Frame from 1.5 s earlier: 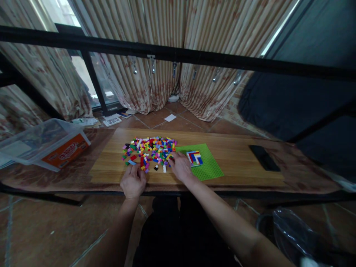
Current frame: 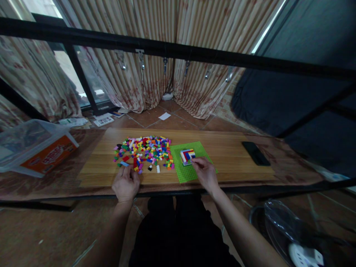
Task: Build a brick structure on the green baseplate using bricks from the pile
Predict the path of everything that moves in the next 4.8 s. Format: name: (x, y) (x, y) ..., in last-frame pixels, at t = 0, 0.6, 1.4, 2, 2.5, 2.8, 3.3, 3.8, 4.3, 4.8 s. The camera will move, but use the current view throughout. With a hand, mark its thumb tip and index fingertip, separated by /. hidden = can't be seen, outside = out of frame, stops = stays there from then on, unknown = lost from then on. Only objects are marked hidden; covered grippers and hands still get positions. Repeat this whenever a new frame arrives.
small purple brick: (191, 159) (191, 159) (190, 159) (189, 181) (189, 181) hidden hidden hidden (191, 173) (191, 172)
right hand: (193, 162)/(190, 162) (191, 162)/(190, 158) (192, 161)/(190, 160) (193, 161)/(187, 162) (191, 199)/(185, 197) (179, 211)/(175, 208) (179, 212)/(176, 210) (178, 207)/(175, 207) (192, 176)/(190, 173) (196, 174)/(190, 173)

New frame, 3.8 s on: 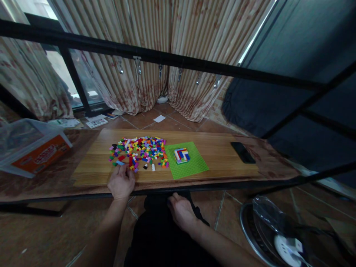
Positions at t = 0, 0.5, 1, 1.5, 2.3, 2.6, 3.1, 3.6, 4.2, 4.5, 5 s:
small purple brick: hidden (185, 170) (184, 170) (184, 168) (184, 159) (183, 158) (183, 158) (183, 158) (183, 158) hidden hidden
right hand: (172, 203)/(169, 204) (185, 173)/(183, 170) (189, 172)/(183, 171) (185, 169)/(186, 169) (183, 159)/(184, 158) (182, 159)/(183, 157) (182, 160)/(184, 158) (188, 155)/(188, 152) (183, 156)/(185, 153) (185, 156)/(187, 153) (165, 168)/(163, 168)

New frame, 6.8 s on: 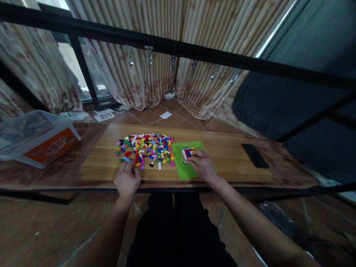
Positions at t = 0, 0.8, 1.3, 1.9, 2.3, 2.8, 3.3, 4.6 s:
white rectangular brick: (160, 166) (160, 166) (160, 166) (160, 166) (160, 166) (160, 166) (159, 162) (210, 160)
right hand: (188, 161)/(187, 163) (190, 162)/(187, 163) (194, 163)/(187, 157) (192, 164)/(188, 147) (195, 165)/(191, 148) (169, 170)/(166, 167) (159, 167)/(157, 165) (207, 160)/(210, 158)

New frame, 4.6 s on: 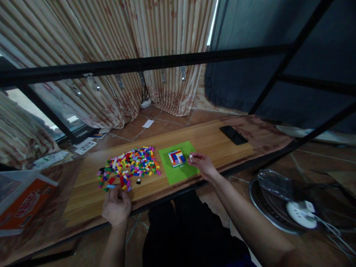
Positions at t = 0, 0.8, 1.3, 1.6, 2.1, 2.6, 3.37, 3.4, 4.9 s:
white rectangular brick: (191, 157) (182, 156) (180, 158) stops
right hand: (189, 158)/(191, 156) (184, 158)/(180, 156) (181, 157)/(179, 157) (182, 157)/(178, 157) (181, 157)/(178, 158) (180, 157)/(178, 158) (159, 178)/(155, 178) (158, 178)/(154, 178) (134, 181)/(132, 182)

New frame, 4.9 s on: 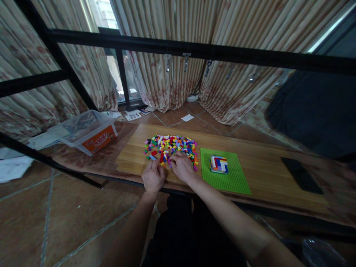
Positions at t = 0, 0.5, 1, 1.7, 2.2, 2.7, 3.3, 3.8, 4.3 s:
small red brick: hidden hidden hidden hidden hidden hidden hidden (171, 137) (234, 166)
right hand: (171, 162)/(169, 162) (161, 160)/(158, 156) (159, 161)/(157, 160) (175, 163)/(173, 162) (179, 163)/(175, 163) (185, 164)/(182, 159) (177, 142)/(173, 139) (171, 142)/(169, 143) (232, 166)/(229, 166)

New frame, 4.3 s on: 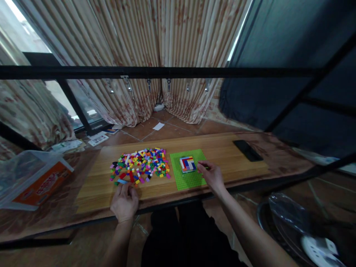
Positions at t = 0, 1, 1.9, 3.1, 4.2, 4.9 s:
small red brick: (199, 163) (194, 164) (188, 166) (194, 165) stops
small yellow brick: hidden hidden hidden (138, 183) (199, 168) (196, 167)
right hand: (196, 165)/(196, 164) (194, 163)/(194, 163) (186, 169)/(186, 168) (143, 183)/(138, 185) (200, 167)/(200, 170) (196, 164)/(198, 170)

